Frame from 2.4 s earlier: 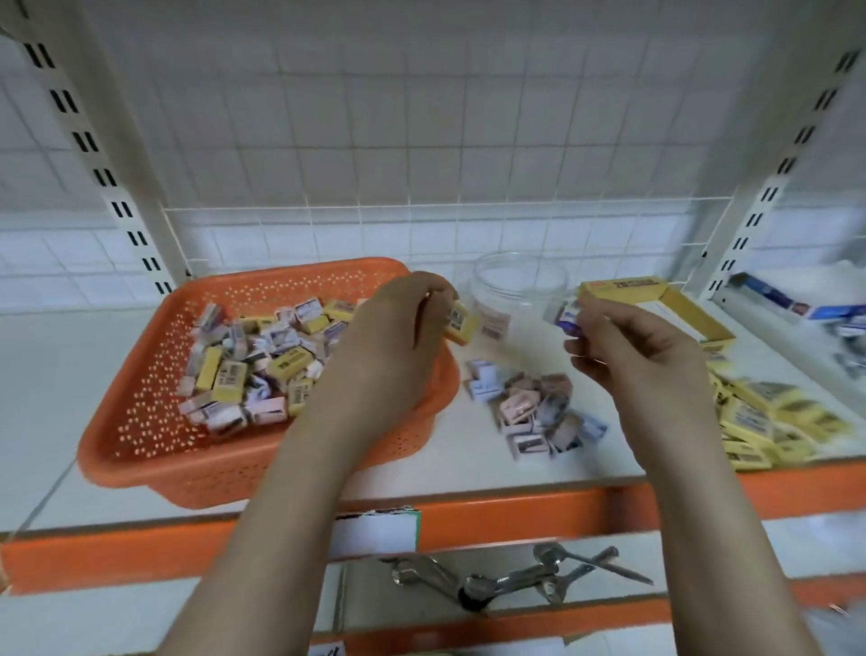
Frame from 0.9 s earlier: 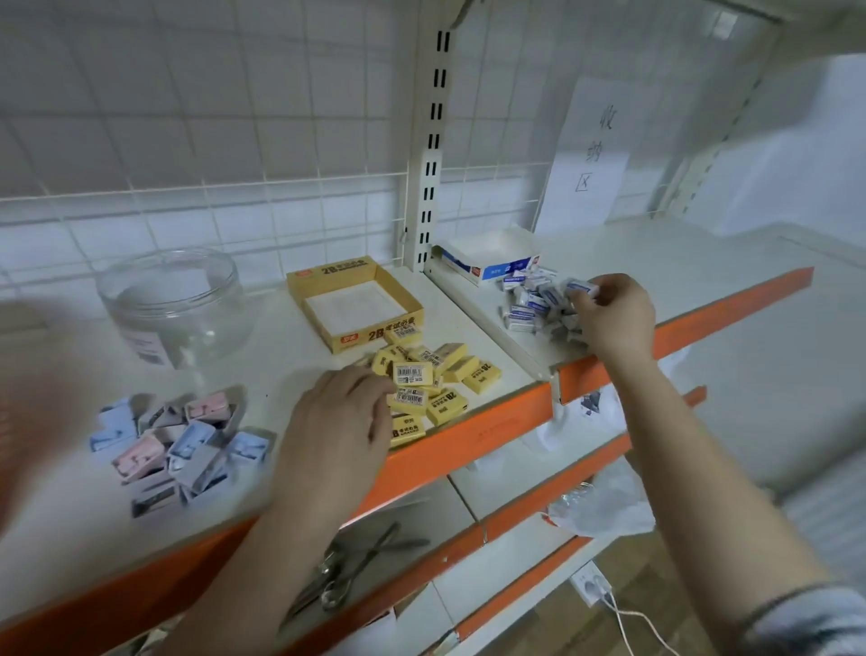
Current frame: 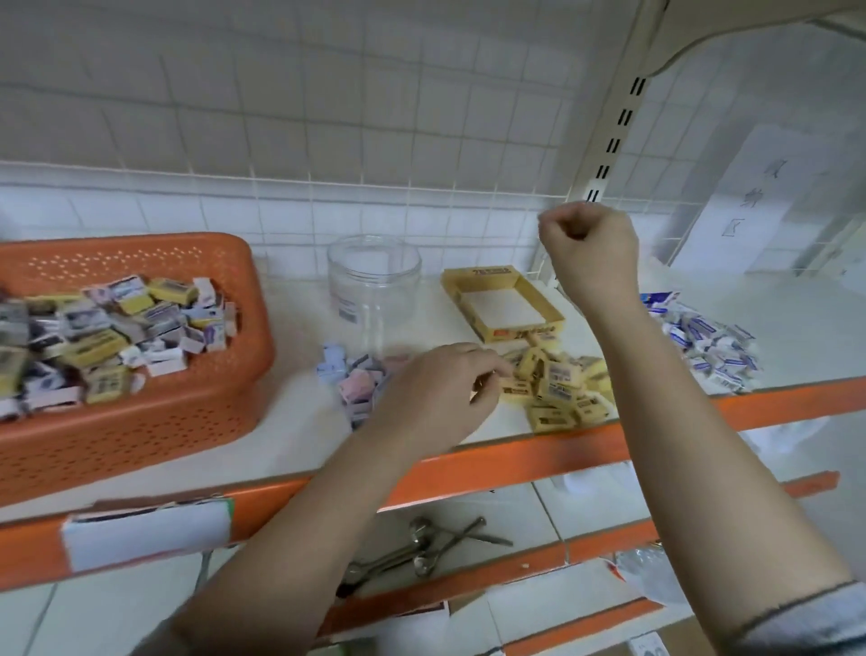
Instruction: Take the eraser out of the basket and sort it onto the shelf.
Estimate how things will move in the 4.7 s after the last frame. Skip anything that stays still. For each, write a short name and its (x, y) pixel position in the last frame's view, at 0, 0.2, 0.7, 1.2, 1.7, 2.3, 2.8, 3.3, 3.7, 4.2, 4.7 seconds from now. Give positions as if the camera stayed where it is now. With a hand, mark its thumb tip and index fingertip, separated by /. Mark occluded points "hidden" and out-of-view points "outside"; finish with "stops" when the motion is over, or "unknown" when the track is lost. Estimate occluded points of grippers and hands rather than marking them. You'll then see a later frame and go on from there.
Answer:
yellow 2B eraser: (95, 349) (95, 349) (95, 349) (90, 315) (143, 269) (176, 271) (293, 273) (523, 352) (601, 375) hidden hidden
yellow 2B eraser: outside outside hidden hidden hidden hidden (118, 278) (396, 316) (526, 357) (515, 356) (512, 362)
left hand: (496, 371)/(513, 369) (302, 306)/(334, 305) outside outside (27, 359)/(58, 335) (55, 375)/(90, 340) (152, 282)/(142, 292) (400, 313)/(387, 330) (523, 341)/(517, 344) (500, 324)/(501, 337) (489, 336)/(497, 332)
right hand: (551, 219)/(535, 221) (383, 182)/(375, 192) (110, 357)/(100, 329) (95, 334)/(93, 313) (121, 286)/(153, 267) (157, 276)/(185, 257) (316, 259)/(278, 287) (516, 352)/(513, 334) (623, 370)/(620, 355) (597, 341)/(589, 331) (544, 386)/(543, 355)

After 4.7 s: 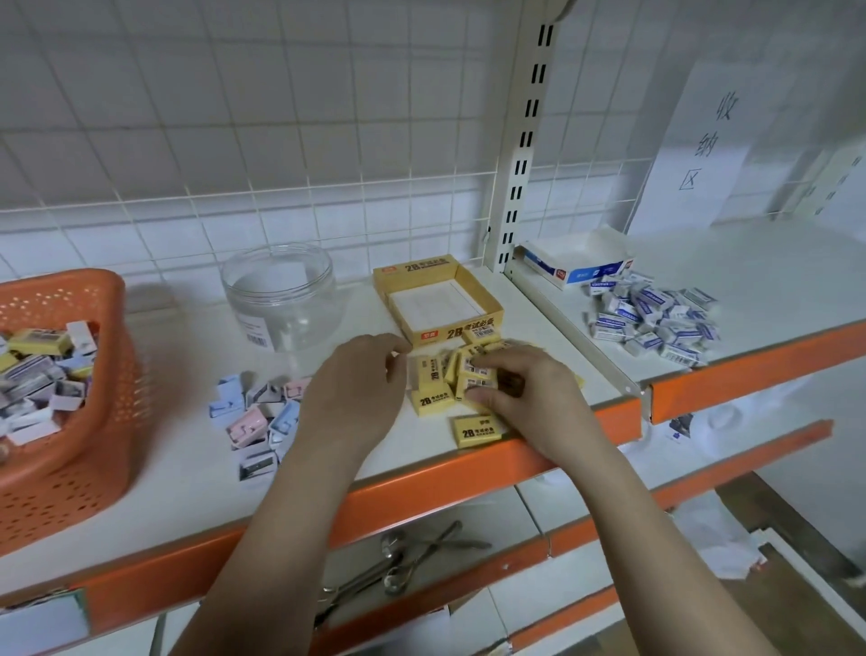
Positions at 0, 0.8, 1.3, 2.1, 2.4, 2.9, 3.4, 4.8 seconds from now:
yellow 2B eraser: outside outside outside outside outside outside (140, 327) hidden
pink pencil sharpener: outside outside outside outside outside (275, 365) (238, 402) (238, 402)
left hand: (396, 346)/(411, 339) outside outside outside outside (2, 346)/(32, 305) (163, 329)/(182, 278) (111, 294)/(140, 287)
right hand: (468, 393)/(468, 356) (112, 324)/(103, 315) outside outside outside (266, 385)/(255, 357) (292, 384)/(306, 362) (300, 292)/(282, 272)

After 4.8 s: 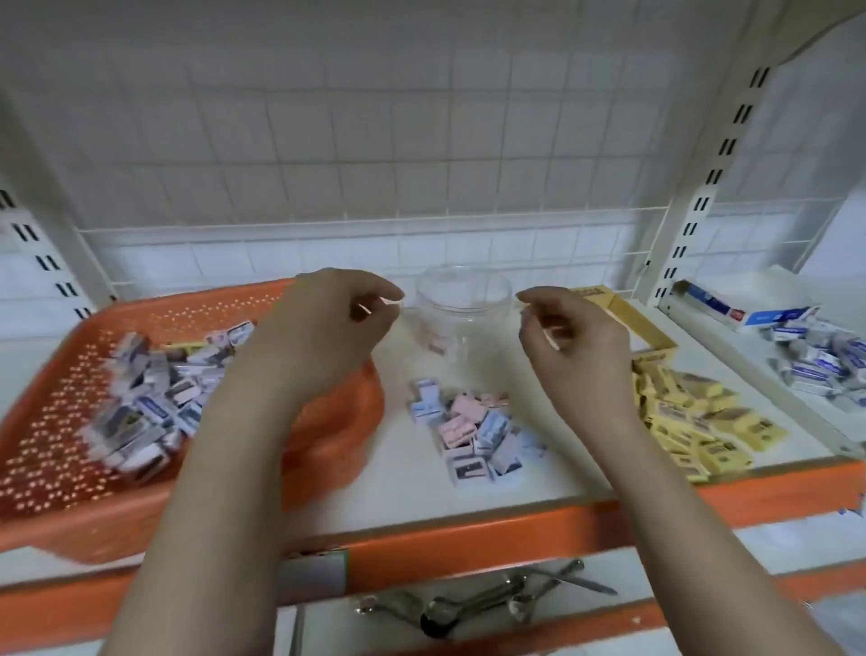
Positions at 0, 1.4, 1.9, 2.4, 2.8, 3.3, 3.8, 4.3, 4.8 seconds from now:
pale blue pencil sharpener: hidden (314, 323) (431, 312) (530, 407) (498, 424) hidden hidden hidden hidden
pale lilac pencil sharpener: hidden hidden (302, 302) (472, 399) (432, 441) (427, 449) stops
white pencil sharpener: (308, 331) (308, 331) (308, 331) (308, 331) (308, 331) (308, 331) (308, 331) (301, 327) (365, 319)
left hand: (394, 301)/(410, 297) (226, 382)/(240, 353) (309, 306)/(297, 298) (486, 404)/(472, 396) (445, 439)/(433, 422) (425, 396)/(440, 389) (216, 369)/(232, 368) (196, 357)/(209, 349) (298, 341)/(300, 321)
right hand: (532, 312)/(518, 294) (307, 321)/(303, 311) (429, 315)/(429, 303) (530, 403)/(536, 404) (493, 424)/(493, 405) (464, 332)/(454, 339) (315, 334)/(303, 324) (309, 320)/(307, 315) (348, 333)/(359, 305)

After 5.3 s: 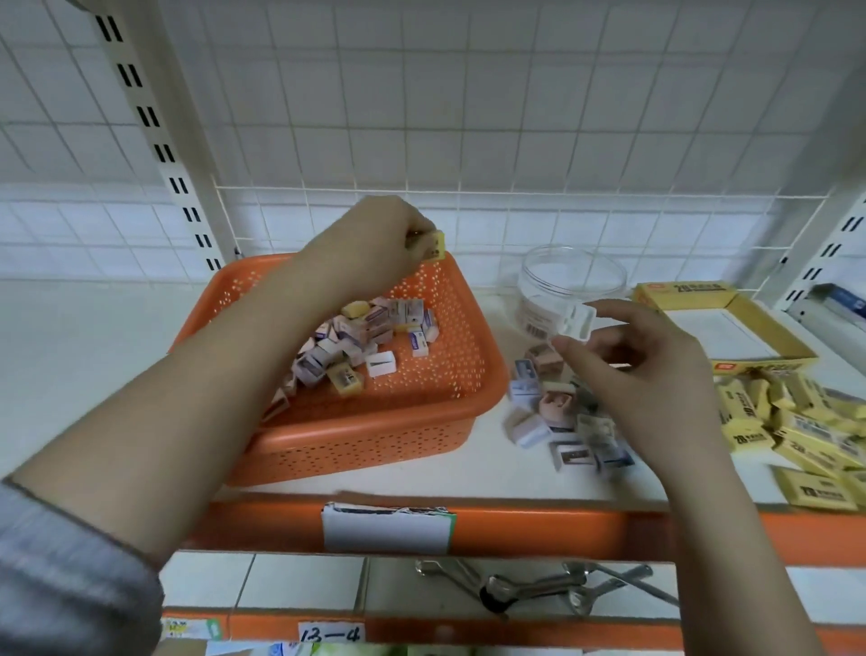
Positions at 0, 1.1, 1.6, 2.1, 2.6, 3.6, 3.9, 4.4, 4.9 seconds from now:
yellow 2B eraser: (437, 245) (830, 384) (813, 372) (813, 372) (813, 372) (813, 372) (813, 372) (813, 372) hidden
white pencil sharpener: (382, 364) (382, 364) (382, 364) (382, 364) (375, 362) (401, 300) (452, 290) (597, 385) hidden
white eraser in blue-striped sleeve: hidden hidden hidden hidden hidden hidden (316, 265) (552, 300) (860, 347)
left hand: (436, 235)/(427, 255) (842, 360)/(830, 352) (721, 293)/(725, 298) (348, 291)/(353, 286) (274, 324)/(284, 319) (274, 301)/(286, 277) (314, 253)/(321, 226) (534, 290)/(550, 271) (851, 340)/outside
right hand: (555, 337)/(578, 314) outside outside (422, 268)/(411, 271) (369, 376)/(402, 345) (386, 311)/(404, 311) (440, 308)/(452, 281) (616, 392)/(616, 365) outside

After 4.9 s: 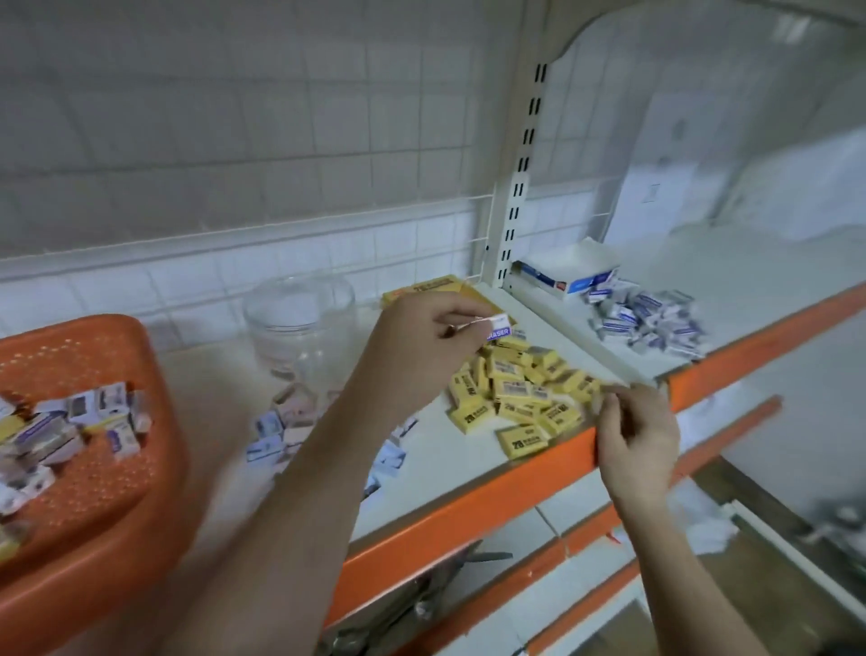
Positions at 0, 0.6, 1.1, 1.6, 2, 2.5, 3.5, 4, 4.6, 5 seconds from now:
white eraser in blue-striped sleeve: (497, 326) (649, 306) (620, 276) hidden hidden hidden hidden hidden hidden hidden
white eraser in blue-striped sleeve: hidden hidden hidden hidden hidden hidden (282, 350) (518, 401) (705, 361) (629, 272)
white eraser in blue-striped sleeve: hidden hidden hidden hidden hidden hidden hidden (454, 363) (627, 272) hidden
left hand: (489, 322)/(501, 312) (643, 312)/(642, 303) (607, 279)/(609, 285) (330, 332)/(350, 314) outside outside (14, 292)/(33, 370) (458, 377)/(459, 355) (631, 298)/(641, 296) (527, 310)/(541, 312)
right hand: (616, 394)/(598, 394) (618, 403)/(599, 389) (616, 399)/(599, 387) (462, 284)/(447, 262) outside outside (284, 341)/(272, 299) (512, 399)/(506, 371) (715, 353)/(714, 351) (644, 273)/(630, 265)

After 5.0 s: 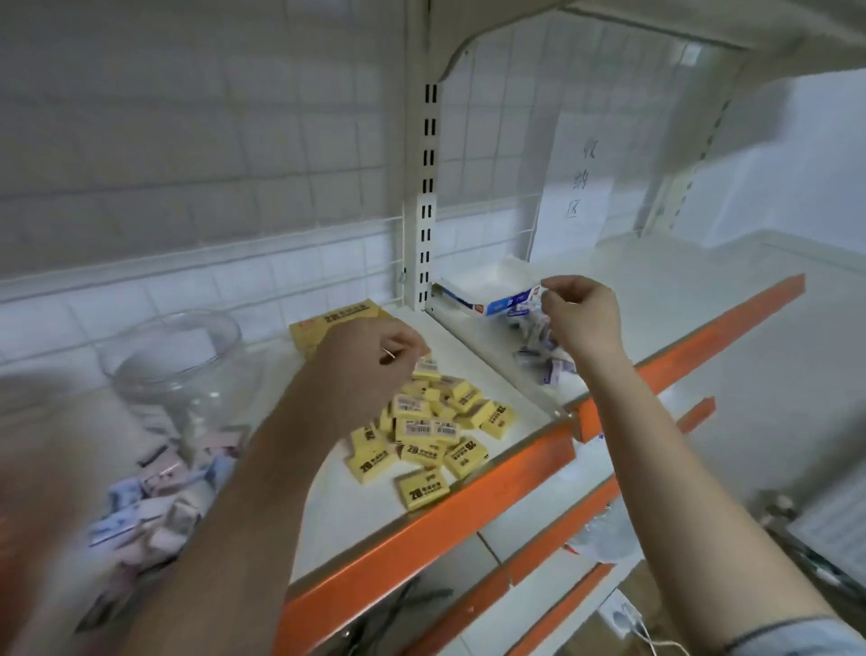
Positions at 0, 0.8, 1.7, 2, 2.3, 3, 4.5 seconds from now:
white eraser in blue-striped sleeve: hidden hidden outside outside outside (520, 386) hidden
yellow 2B eraser: hidden hidden hidden outside outside (384, 410) hidden
left hand: (417, 347)/(432, 348) outside outside outside outside (420, 415)/(417, 375) outside
right hand: (550, 297)/(538, 288) outside outside outside outside (510, 388)/(530, 395) outside

